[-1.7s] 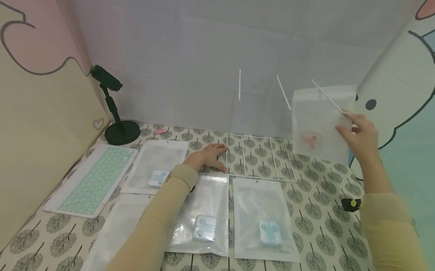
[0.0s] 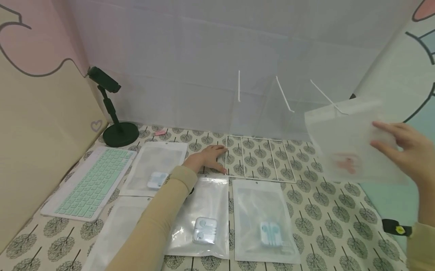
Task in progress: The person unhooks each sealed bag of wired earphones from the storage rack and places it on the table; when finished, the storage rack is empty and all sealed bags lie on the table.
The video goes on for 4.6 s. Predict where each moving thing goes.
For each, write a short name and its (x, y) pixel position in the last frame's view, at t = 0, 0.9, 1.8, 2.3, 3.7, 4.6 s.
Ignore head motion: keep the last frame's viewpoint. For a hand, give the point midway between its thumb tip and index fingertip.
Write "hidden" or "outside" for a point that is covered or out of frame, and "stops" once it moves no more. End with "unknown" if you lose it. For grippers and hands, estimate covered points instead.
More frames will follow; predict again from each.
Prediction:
white sealed bag of pink earphones: (353, 143) (373, 151) (371, 176) (349, 197) (336, 221) (329, 225)
right hand: (372, 131) (397, 135) (392, 161) (366, 177) (346, 197) (340, 204)

